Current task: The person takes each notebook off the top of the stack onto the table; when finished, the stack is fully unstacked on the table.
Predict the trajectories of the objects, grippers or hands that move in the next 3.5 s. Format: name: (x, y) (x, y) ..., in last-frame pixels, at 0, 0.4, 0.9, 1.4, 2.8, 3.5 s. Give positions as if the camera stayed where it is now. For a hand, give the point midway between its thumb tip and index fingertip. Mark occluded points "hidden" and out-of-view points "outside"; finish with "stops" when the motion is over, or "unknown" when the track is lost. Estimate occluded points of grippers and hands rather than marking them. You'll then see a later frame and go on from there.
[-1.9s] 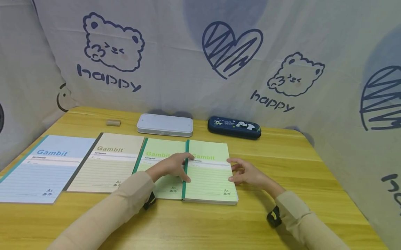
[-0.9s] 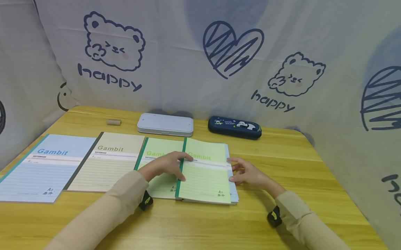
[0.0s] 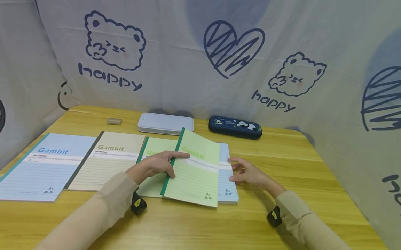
green Gambit notebook: (194, 167) (191, 167) (182, 171) (164, 172) (98, 209) (68, 224)
left hand: (182, 164) (179, 160) (170, 162) (152, 161) (96, 173) (76, 187)

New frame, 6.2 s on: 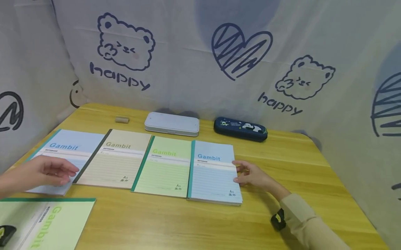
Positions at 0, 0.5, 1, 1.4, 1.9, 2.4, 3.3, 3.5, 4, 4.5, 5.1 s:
blue Gambit notebook: (214, 172) (214, 172) (214, 172) (214, 172) (214, 172) (214, 172) (214, 172) (215, 171) (215, 171) (212, 171) (204, 169)
left hand: (80, 175) (114, 164) (145, 161) (165, 158) (179, 160) (191, 162) (197, 167) (198, 168) (197, 167) (196, 166) (189, 165)

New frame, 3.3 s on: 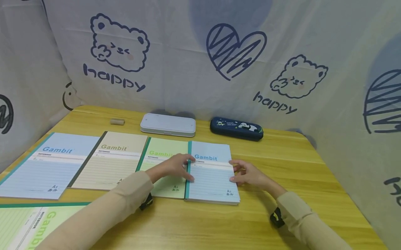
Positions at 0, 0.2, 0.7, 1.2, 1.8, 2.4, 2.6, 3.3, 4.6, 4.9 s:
blue Gambit notebook: (212, 172) (212, 172) (212, 171) (209, 171) (201, 169) (196, 171) (194, 177) (172, 206) (135, 228) (134, 230)
left hand: (194, 167) (195, 169) (194, 168) (193, 167) (186, 165) (179, 164) (176, 168) (159, 186) (133, 197) (134, 199)

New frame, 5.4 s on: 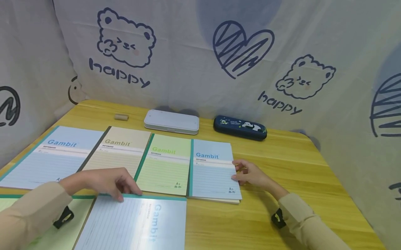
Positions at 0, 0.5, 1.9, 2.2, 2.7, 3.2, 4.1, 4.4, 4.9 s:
blue Gambit notebook: (214, 169) (214, 169) (214, 169) (214, 169) (215, 170) (216, 169) (227, 171) (234, 170) (251, 167)
left hand: (135, 195) (132, 189) (178, 161) (184, 162) (189, 163) stops
right hand: (229, 168) (229, 168) (229, 167) (229, 167) (227, 165) (229, 164) (241, 162) (248, 160) (265, 160)

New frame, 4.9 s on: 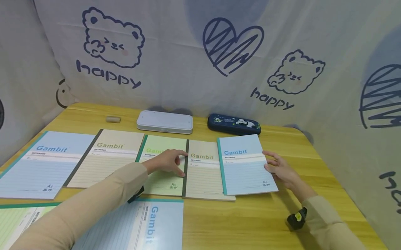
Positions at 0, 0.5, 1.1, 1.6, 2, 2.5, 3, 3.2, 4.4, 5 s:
blue Gambit notebook: (246, 164) (259, 165) (254, 170) (252, 173) stops
right hand: (259, 156) (272, 158) (266, 162) (262, 169) (263, 168) (256, 162) (242, 156) (237, 155) (219, 148) (217, 147)

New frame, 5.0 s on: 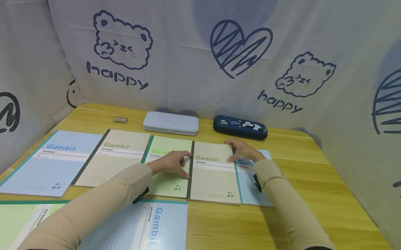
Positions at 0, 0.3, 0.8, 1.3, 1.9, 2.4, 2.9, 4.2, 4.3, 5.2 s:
beige Gambit notebook: (214, 172) (214, 171) (214, 170) (214, 170) (214, 167) (215, 167) (226, 167) (266, 168) (270, 167) (304, 165)
right hand: (223, 149) (223, 149) (223, 147) (225, 148) (227, 148) (229, 151) (239, 149) (277, 153) (280, 153) (313, 150)

